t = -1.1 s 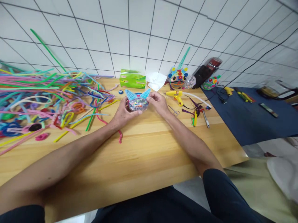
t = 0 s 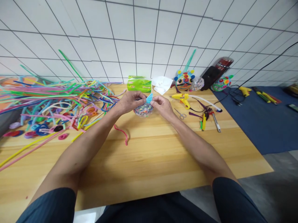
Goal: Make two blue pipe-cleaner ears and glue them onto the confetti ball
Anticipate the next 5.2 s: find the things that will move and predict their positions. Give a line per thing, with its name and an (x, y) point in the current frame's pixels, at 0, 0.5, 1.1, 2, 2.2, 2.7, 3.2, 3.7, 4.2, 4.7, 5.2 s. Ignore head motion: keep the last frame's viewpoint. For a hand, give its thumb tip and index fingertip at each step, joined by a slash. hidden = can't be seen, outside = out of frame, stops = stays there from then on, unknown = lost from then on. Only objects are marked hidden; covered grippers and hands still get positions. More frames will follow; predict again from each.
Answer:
left hand: (147, 103)/(145, 102) (149, 103)/(144, 102) (149, 98)/(144, 89) (148, 115)/(145, 98) (149, 115)/(145, 98) (150, 116)/(146, 100) (151, 117)/(145, 101) (151, 117)/(146, 102) (152, 117)/(146, 101) (136, 101)/(136, 99) (140, 102)/(139, 101)

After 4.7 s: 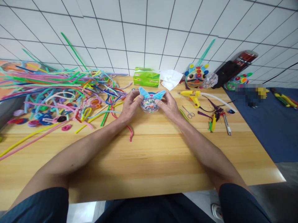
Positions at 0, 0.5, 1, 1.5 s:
right hand: (154, 100)/(156, 96) (156, 94)/(157, 94) stops

